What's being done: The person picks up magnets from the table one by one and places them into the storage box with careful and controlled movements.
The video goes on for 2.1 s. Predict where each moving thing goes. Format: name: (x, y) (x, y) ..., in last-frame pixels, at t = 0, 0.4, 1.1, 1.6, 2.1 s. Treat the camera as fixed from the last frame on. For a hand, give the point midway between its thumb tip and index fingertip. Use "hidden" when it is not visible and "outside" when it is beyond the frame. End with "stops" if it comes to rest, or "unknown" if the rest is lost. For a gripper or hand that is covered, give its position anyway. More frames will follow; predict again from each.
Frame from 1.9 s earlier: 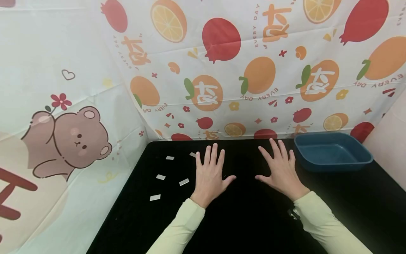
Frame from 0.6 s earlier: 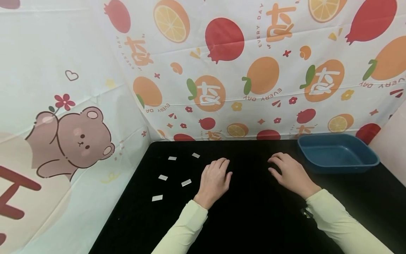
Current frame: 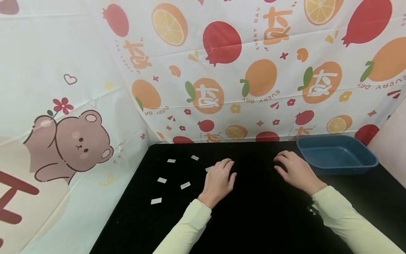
left hand: (224, 168) (229, 169) (238, 170) (247, 170) (258, 173)
right hand: (265, 165) (272, 164) (291, 158) (303, 155) (314, 149)

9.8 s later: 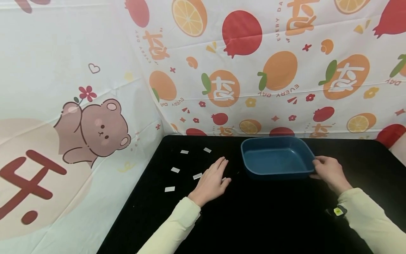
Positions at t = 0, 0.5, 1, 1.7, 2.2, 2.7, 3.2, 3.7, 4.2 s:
blue plastic storage box: (278, 157) (268, 159) (262, 162) stops
left hand: (219, 170) (210, 171) (208, 172) (206, 173) (204, 172) (204, 174) (197, 173) (186, 169) (175, 155)
right hand: (305, 160) (293, 164) (287, 168) (286, 169) (285, 162) (283, 158) (281, 158) stops

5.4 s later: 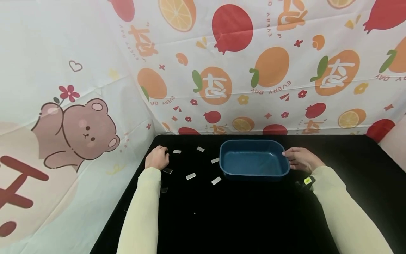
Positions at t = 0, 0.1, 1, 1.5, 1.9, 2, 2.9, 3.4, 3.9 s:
left hand: (156, 152) (157, 152) (164, 151) (164, 151) stops

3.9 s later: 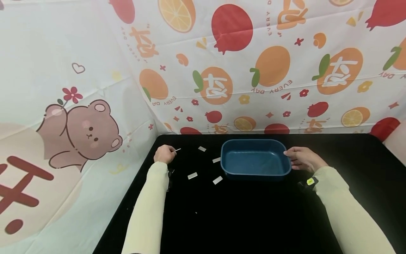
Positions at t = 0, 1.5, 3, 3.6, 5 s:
small silver rectangular magnet: (177, 150) (181, 143) (207, 143) (221, 144) (245, 137)
left hand: (164, 153) (168, 145) (194, 144) (207, 144) (232, 136)

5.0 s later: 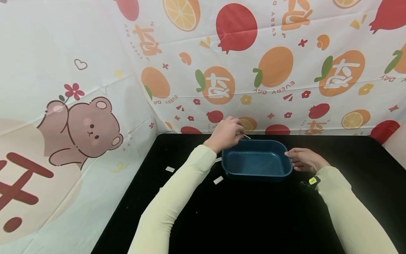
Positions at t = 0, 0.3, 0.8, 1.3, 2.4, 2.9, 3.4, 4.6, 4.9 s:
small silver rectangular magnet: (247, 137) (249, 137) (252, 143) (255, 148) (259, 151) (259, 153) (260, 156) (257, 160) (258, 166)
left hand: (234, 136) (236, 137) (240, 142) (242, 147) (250, 147) (251, 148) (252, 151) (248, 153) (246, 152)

